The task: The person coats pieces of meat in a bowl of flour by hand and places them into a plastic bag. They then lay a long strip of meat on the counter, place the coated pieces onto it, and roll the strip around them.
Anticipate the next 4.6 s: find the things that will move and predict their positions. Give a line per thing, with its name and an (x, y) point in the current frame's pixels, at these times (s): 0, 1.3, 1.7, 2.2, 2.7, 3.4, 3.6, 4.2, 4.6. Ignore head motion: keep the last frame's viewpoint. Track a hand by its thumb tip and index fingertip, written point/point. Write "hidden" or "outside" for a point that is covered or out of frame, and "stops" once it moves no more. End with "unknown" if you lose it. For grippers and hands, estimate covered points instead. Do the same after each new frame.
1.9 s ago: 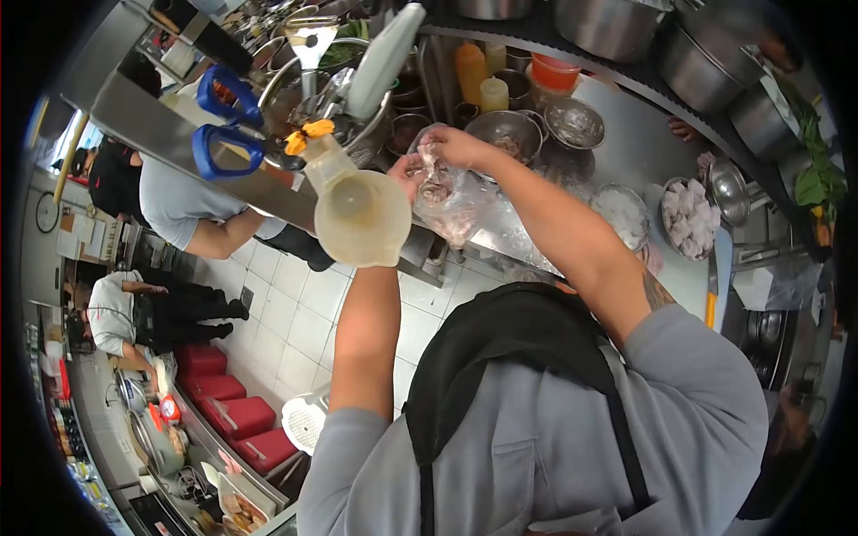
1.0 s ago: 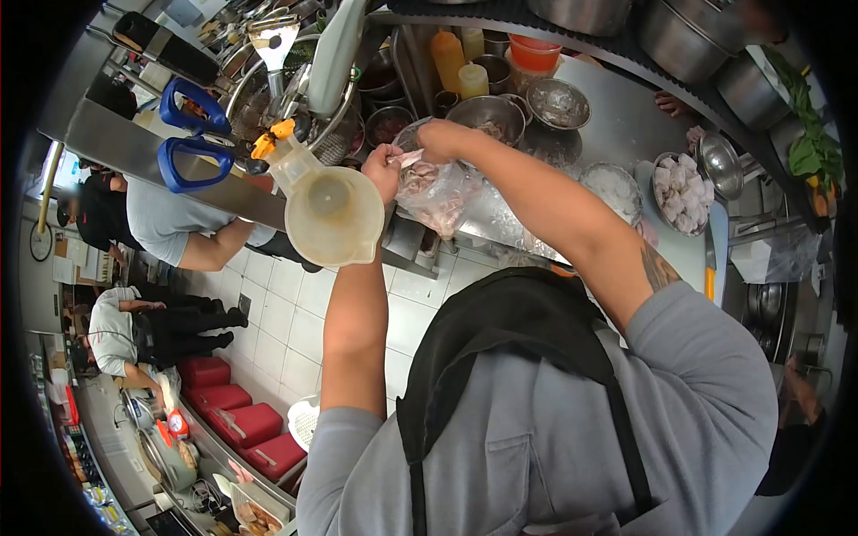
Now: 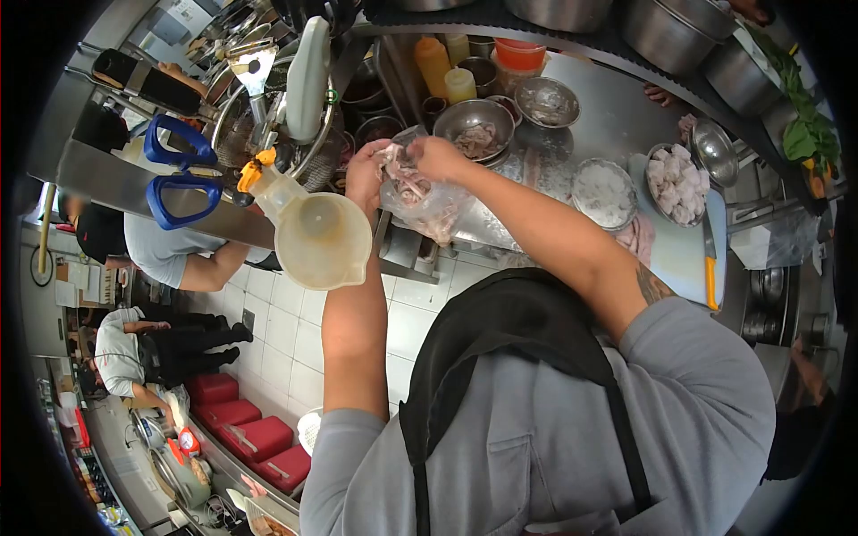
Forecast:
long pale strip of raw meat: (395, 159) (389, 162) (380, 163) (380, 164) (384, 160) (397, 161) (397, 157) (374, 160) (372, 139)
left hand: (385, 154)/(390, 143) (379, 170)/(378, 166) (376, 166)/(375, 161) (366, 160)/(363, 155) (373, 175)/(371, 167) (385, 164)/(384, 163) (386, 164)/(388, 165) (364, 151)/(371, 152) (353, 128)/(360, 126)
right hand: (419, 165)/(408, 150) (414, 167)/(403, 156) (391, 167)/(394, 162) (399, 176)/(396, 173) (402, 145)/(404, 145) (417, 161)/(410, 159) (417, 156)/(414, 156) (402, 143)/(400, 131) (399, 176)/(398, 159)

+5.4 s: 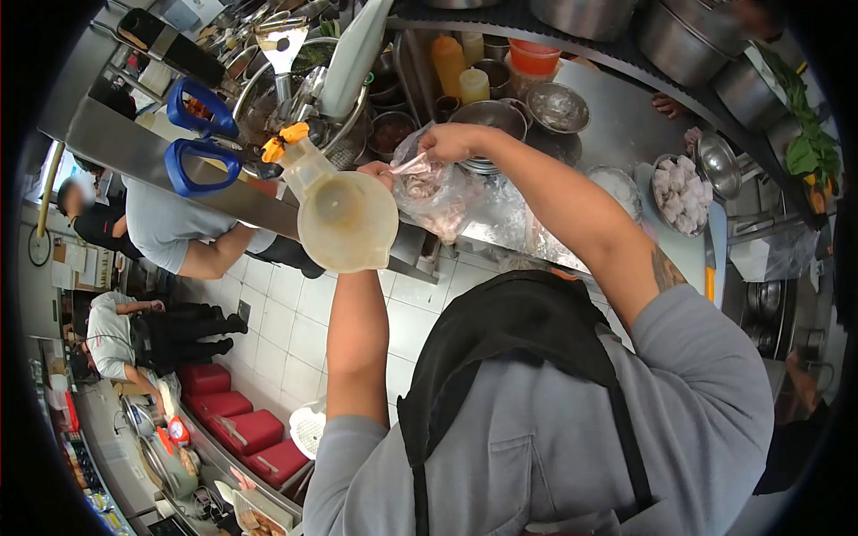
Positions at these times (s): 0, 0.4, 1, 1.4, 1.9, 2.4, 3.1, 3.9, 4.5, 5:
long pale strip of raw meat: (408, 163) (406, 145) (408, 147) (382, 168) (407, 136) (512, 130) (553, 167) (539, 185) stops
left hand: (389, 172)/(391, 167) (398, 147)/(400, 146) (409, 156)/(408, 153) (375, 158)/(385, 160) (402, 137)/(412, 122) (518, 140)/(517, 117) (545, 192)/(549, 185) (533, 216)/(525, 216) (529, 228)/(522, 224) (521, 236)/(521, 239)
right hand: (430, 162)/(429, 165) (418, 143)/(425, 150) (413, 155)/(417, 151) (408, 133)/(415, 132) (489, 148)/(487, 142) (513, 134)/(511, 134) (556, 163)/(556, 157) (543, 167)/(540, 162) (545, 157)/(543, 154) (542, 218)/(542, 216)

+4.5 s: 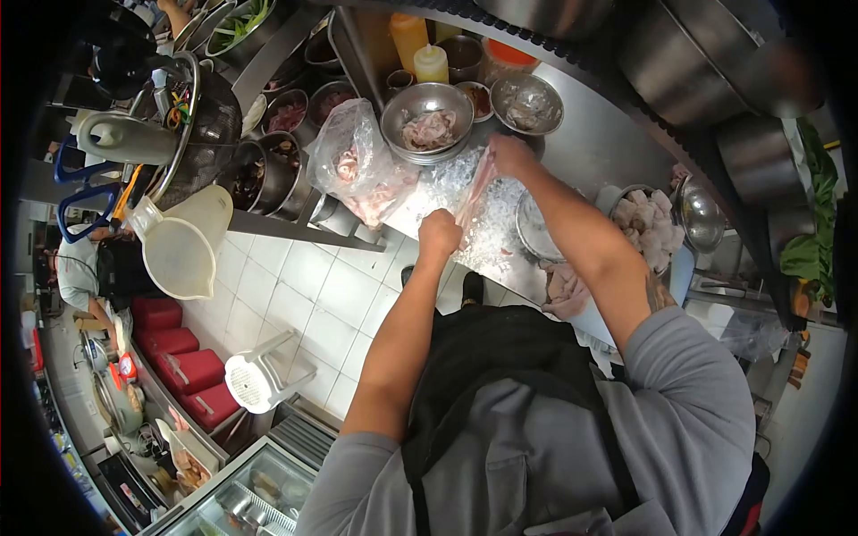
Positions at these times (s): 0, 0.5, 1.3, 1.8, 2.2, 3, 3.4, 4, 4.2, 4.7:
long pale strip of raw meat: (475, 192) (475, 187) (472, 199) (473, 199) (474, 200) (474, 201) (474, 201) (474, 196) (469, 209) (468, 208)
left hand: (456, 230)/(451, 223) (447, 236)/(448, 238) (446, 239)/(442, 229) (451, 244)/(446, 242) (460, 249)/(446, 248) (451, 246)/(443, 241) (444, 256)/(441, 241) (448, 260)/(455, 240) (456, 245)/(462, 227) (455, 248)/(458, 231)
right hand: (497, 155)/(496, 151) (471, 223)/(472, 220) (476, 249)/(468, 247) (481, 255)/(472, 248) (484, 258)/(474, 250) (485, 258)/(478, 251) (480, 258)/(469, 242) (485, 233)/(480, 225) (481, 194)/(476, 192) (476, 189)/(470, 183)

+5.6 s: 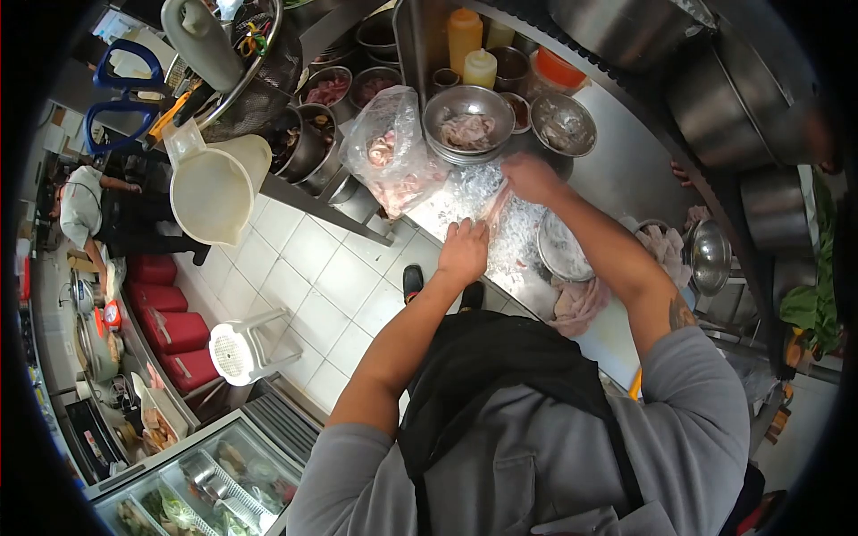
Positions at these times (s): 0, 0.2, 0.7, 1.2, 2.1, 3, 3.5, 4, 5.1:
long pale strip of raw meat: (497, 206) (498, 204) (495, 206) (493, 210) (504, 197) (502, 203) (496, 208) (499, 207) (517, 176)
left hand: (479, 248)/(482, 228) (479, 247)/(482, 229) (479, 248)/(483, 231) (478, 248)/(483, 228) (482, 221)/(490, 205) (461, 255)/(473, 238) (458, 269)/(469, 250) (465, 269)/(476, 243) (518, 201)/(517, 190)
right hand: (514, 180)/(508, 174) (521, 185)/(513, 180) (509, 196)/(503, 192) (503, 197)/(500, 191) (526, 194)/(516, 189) (517, 234)/(514, 233) (501, 234)/(494, 223) (516, 247)/(512, 241) (543, 182)/(537, 179)

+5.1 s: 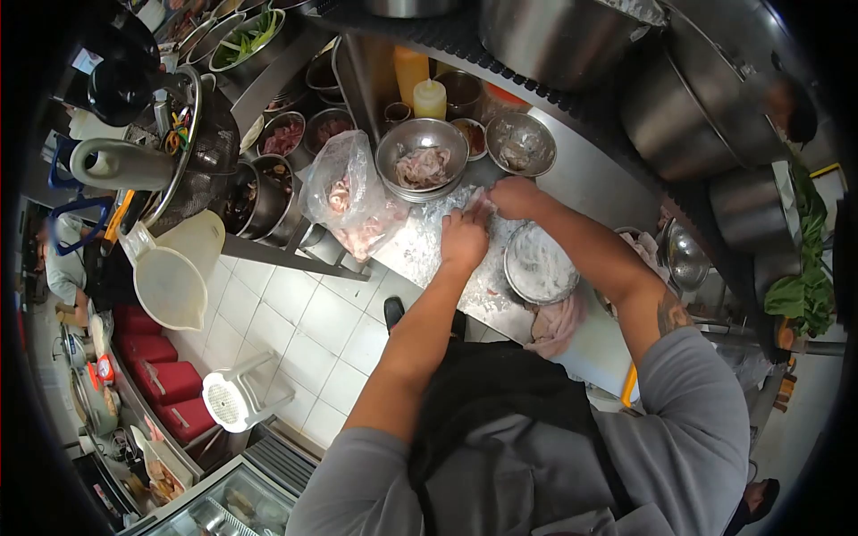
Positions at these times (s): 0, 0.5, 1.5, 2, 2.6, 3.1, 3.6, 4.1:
long pale strip of raw meat: (477, 205) (474, 207) (475, 206) (470, 215) (461, 243) (454, 251) (450, 260) (460, 234)
left hand: (482, 230)/(479, 219) (467, 216)/(465, 213) (469, 223)/(469, 207) (458, 232)/(460, 223) (461, 270)/(455, 267) (439, 269)/(440, 264) (443, 294)/(444, 285) (433, 306)/(435, 296)
right hand: (505, 207)/(498, 205) (489, 197)/(488, 192) (486, 200)/(486, 193) (478, 196)/(479, 194) (472, 245)/(472, 242) (466, 235)/(462, 231) (459, 250)/(456, 248) (452, 288)/(450, 283)

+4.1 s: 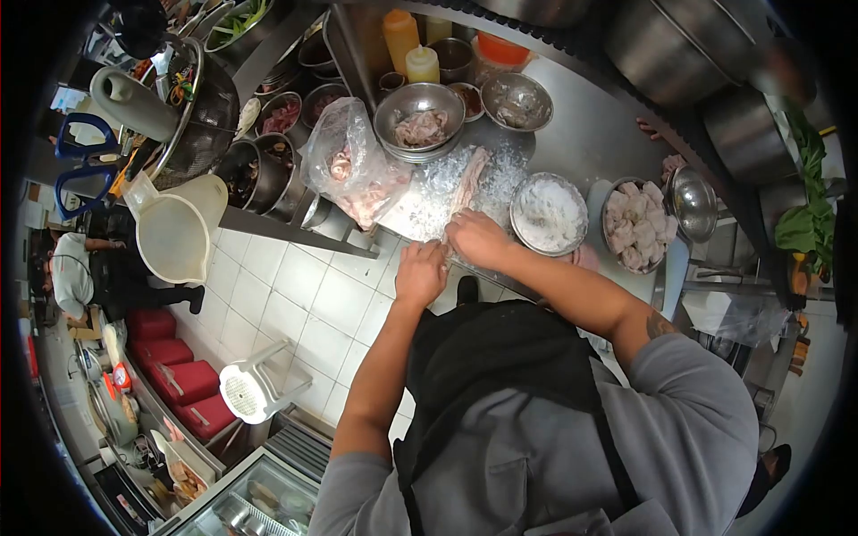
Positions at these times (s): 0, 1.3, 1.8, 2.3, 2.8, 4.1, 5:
left hand: (442, 266)/(444, 255) (528, 212)/(537, 205) (506, 201)/(507, 185) (429, 211)/(423, 202) (355, 250)/(352, 244) (347, 244)/(347, 237) (334, 252)/(335, 246)
right hand: (460, 245)/(457, 241) (535, 234)/(532, 220) (528, 235)/(527, 231) (525, 191)/(521, 185) (481, 152)/(481, 150) (526, 232)/(530, 227) (466, 201)/(471, 189)

